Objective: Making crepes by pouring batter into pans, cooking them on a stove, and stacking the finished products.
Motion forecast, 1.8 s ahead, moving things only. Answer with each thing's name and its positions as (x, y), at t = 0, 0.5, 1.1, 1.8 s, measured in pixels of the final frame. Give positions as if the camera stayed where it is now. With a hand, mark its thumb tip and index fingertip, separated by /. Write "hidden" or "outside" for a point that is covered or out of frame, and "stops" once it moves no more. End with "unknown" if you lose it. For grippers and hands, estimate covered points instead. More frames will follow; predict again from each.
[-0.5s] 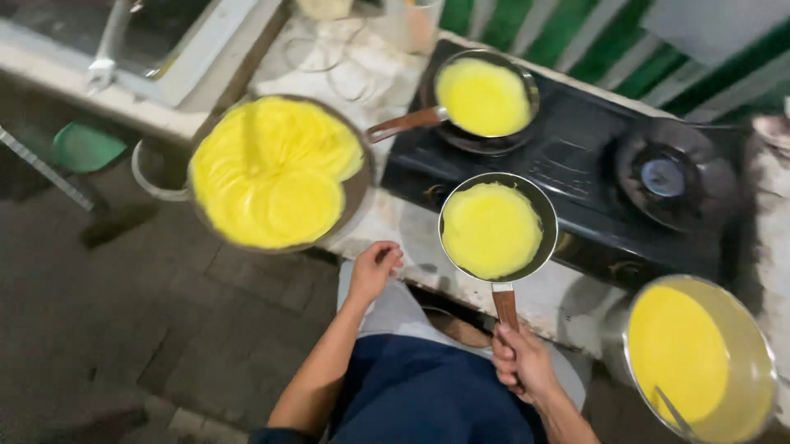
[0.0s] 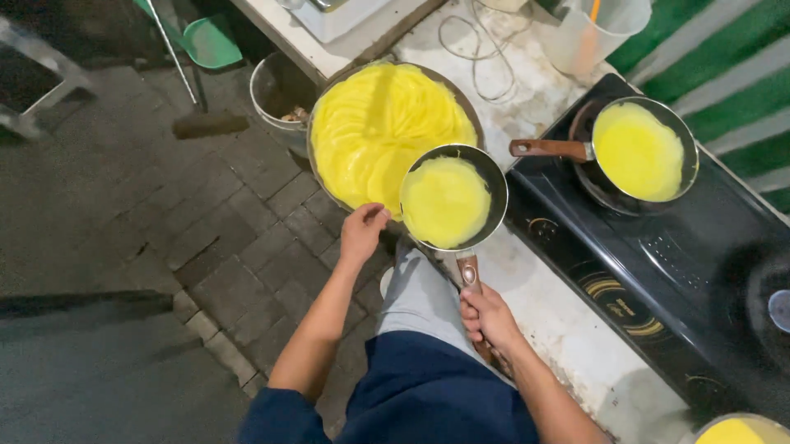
small black frying pan with wooden handle: (454, 200) (436, 180) (445, 172) (452, 164)
thin yellow crepe: (446, 201) (422, 185) (417, 179) (413, 178)
left hand: (385, 211)/(381, 208) (381, 182)/(376, 185) (372, 179)/(369, 180) (377, 194)/(377, 185)
right hand: (464, 291)/(463, 298) (447, 270)/(445, 277) (453, 259)/(451, 266) (464, 251)/(463, 261)

